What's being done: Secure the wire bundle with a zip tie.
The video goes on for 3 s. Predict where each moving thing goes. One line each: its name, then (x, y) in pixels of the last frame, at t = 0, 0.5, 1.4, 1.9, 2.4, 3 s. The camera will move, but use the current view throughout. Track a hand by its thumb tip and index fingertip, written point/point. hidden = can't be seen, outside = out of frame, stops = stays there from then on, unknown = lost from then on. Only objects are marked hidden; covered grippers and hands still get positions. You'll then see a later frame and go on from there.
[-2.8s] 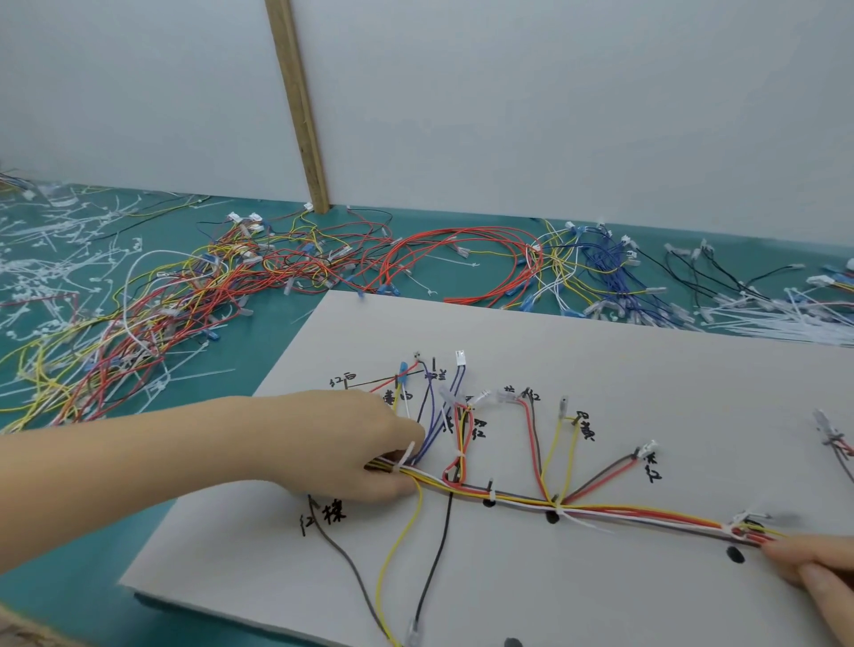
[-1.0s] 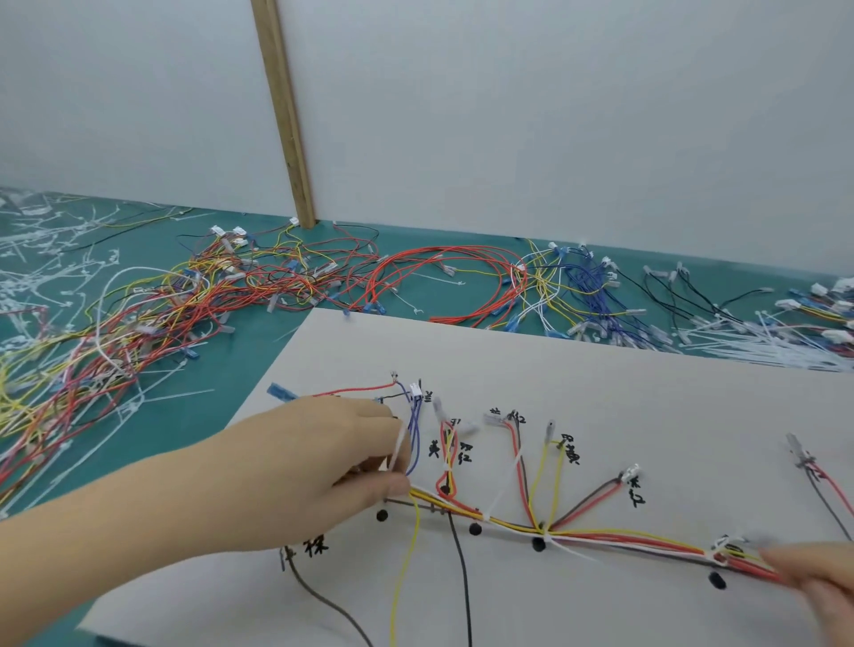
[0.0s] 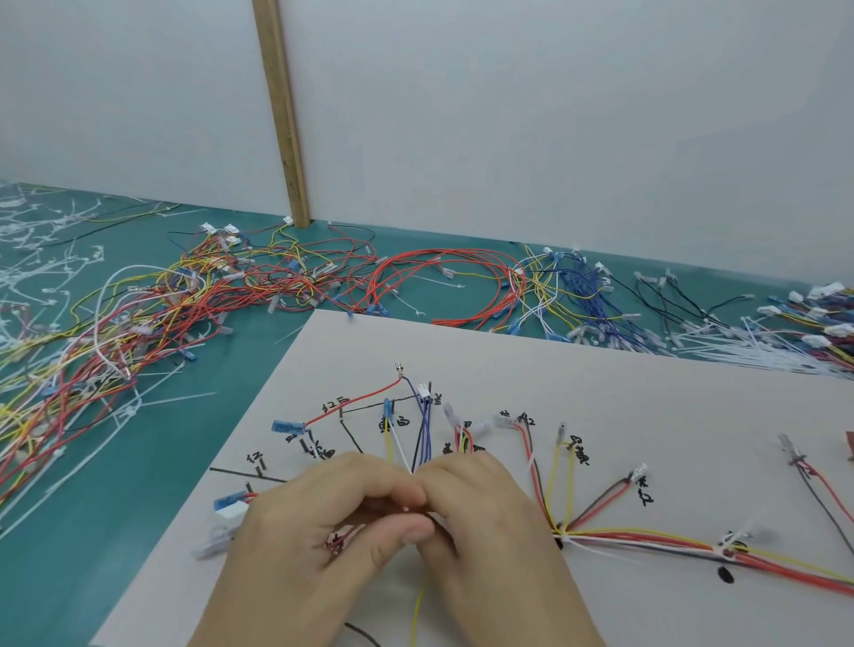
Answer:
multicolored wire harness bundle: (560, 534) (560, 533) (541, 528) (549, 516) (551, 524) (558, 515)
left hand: (427, 526)/(439, 495) (401, 503)/(431, 503) (450, 533)/(440, 533) (474, 492)/(444, 502) (462, 512)/(446, 510) (471, 494)/(461, 495)
right hand: (406, 501)/(394, 508) (414, 488)/(398, 493) (502, 550)/(512, 538) (512, 516)/(519, 514) (529, 564)/(544, 549) (582, 535)/(554, 541)

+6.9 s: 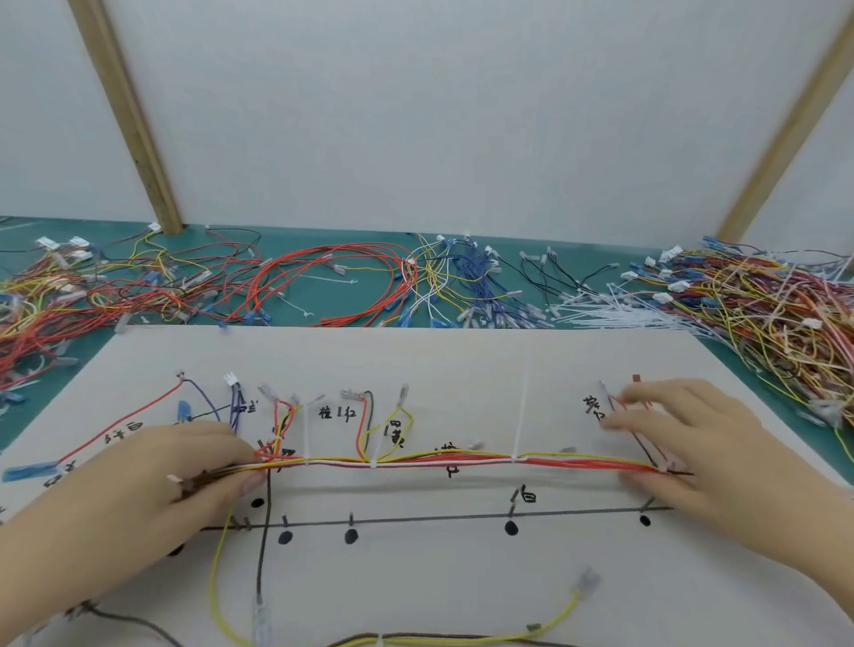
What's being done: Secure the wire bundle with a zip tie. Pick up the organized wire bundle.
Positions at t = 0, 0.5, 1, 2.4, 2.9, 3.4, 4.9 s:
multicolored wire harness bundle: hidden hidden hidden (462, 426) (444, 402) (451, 396) (507, 94)

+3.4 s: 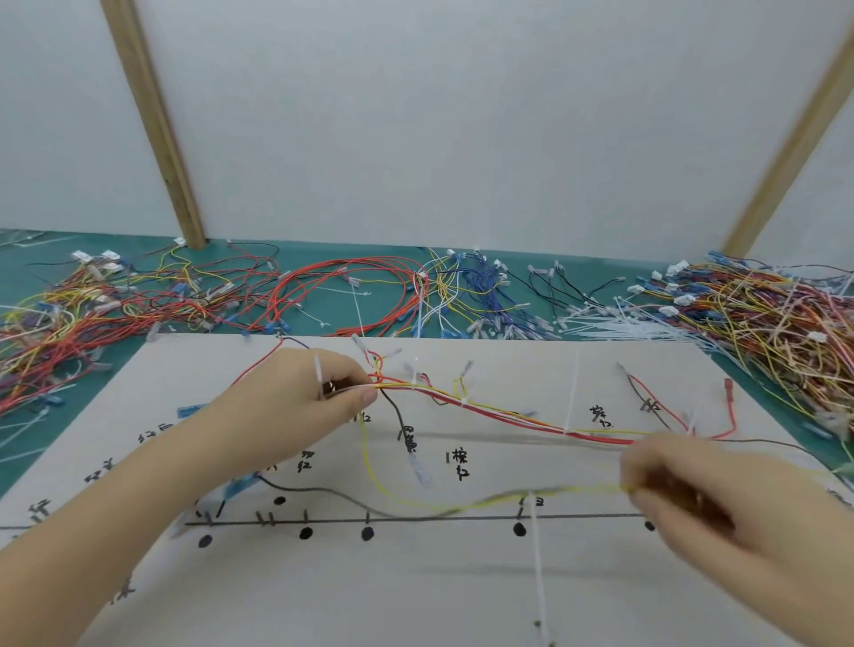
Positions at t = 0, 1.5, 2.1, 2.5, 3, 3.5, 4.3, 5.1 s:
multicolored wire harness bundle: (463, 402) (515, 124) outside (493, 159) (561, 227) (470, 314) (466, 314) (504, 321)
left hand: (377, 384)/(377, 401) (336, 214)/(359, 210) (339, 189)/(373, 191) (477, 277)/(529, 343) (446, 287)/(425, 308) (361, 211)/(349, 182) (364, 209)/(388, 196) (381, 208)/(404, 220)
right hand: (629, 514)/(621, 515) (531, 152)/(492, 110) outside (506, 65)/(518, 19) (571, 197)/(566, 177) (440, 293)/(419, 283) (529, 236)/(516, 225) (480, 257)/(477, 265)

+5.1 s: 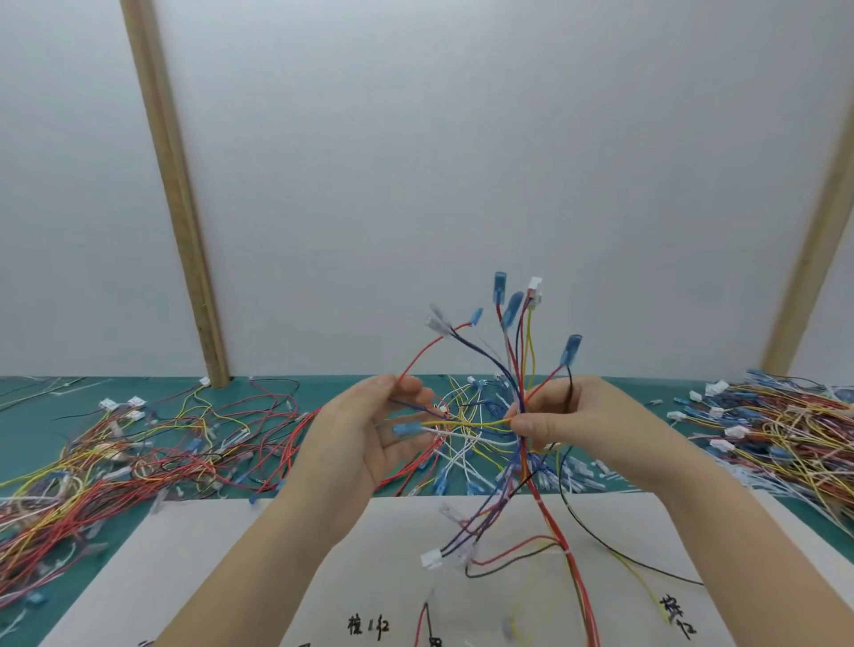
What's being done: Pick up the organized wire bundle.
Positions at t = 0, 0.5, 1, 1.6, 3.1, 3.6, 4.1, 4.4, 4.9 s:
multicolored wire harness bundle: (540, 504) (542, 494) (533, 487) (524, 501) (518, 497) (518, 508) (519, 512) (516, 517) (518, 518)
left hand: (398, 376)/(422, 390) (386, 376)/(409, 373) (388, 352)/(404, 348) (379, 366)/(385, 350) (456, 409)/(476, 401) (429, 370)/(427, 381) (469, 423)/(481, 425) (475, 400)/(463, 408) (471, 408)/(464, 419)
right hand: (506, 430)/(502, 427) (506, 398)/(512, 396) (491, 380)/(496, 388) (475, 392)/(485, 404) (501, 383)/(487, 372) (499, 396)/(499, 382) (464, 395)/(470, 400) (467, 400)/(465, 408) (468, 400)/(477, 411)

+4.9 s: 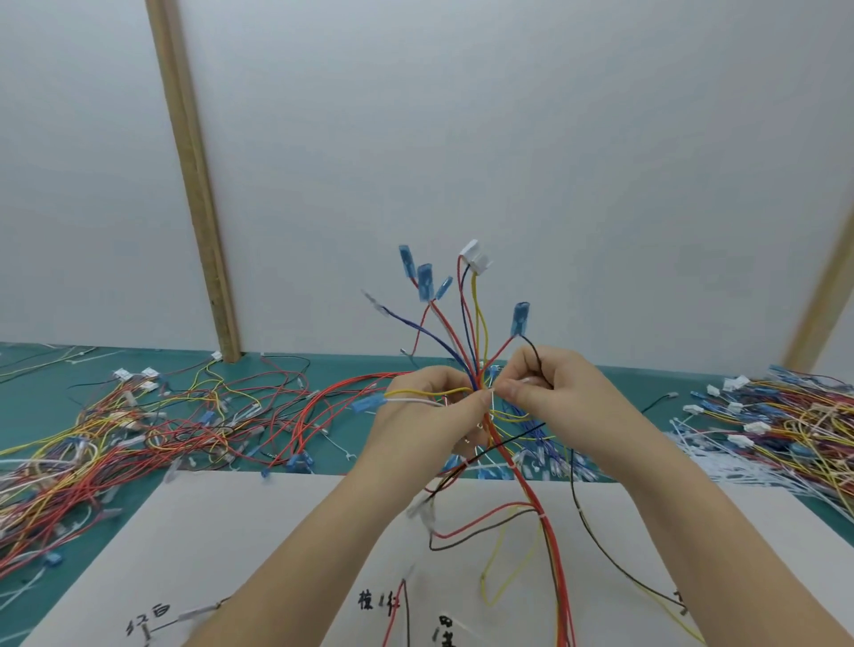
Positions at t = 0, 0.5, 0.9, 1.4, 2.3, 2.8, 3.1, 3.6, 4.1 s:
multicolored wire harness bundle: (535, 504) (522, 502) (526, 491) (510, 498) (501, 475) (504, 474) (517, 480) (533, 493) (537, 489)
left hand: (489, 392)/(483, 402) (477, 380)/(480, 392) (472, 381)/(473, 383) (452, 387)/(459, 391) (420, 354)/(426, 366) (427, 357)/(431, 368) (443, 353)/(450, 362) (455, 370)/(460, 371) (454, 401)/(473, 370)
right hand: (486, 383)/(496, 395) (480, 381)/(486, 394) (481, 364)/(485, 375) (580, 330)/(559, 335) (574, 436)/(561, 436) (586, 397)/(572, 366) (545, 414)/(512, 431) (427, 448)/(437, 445) (455, 443)/(454, 427)

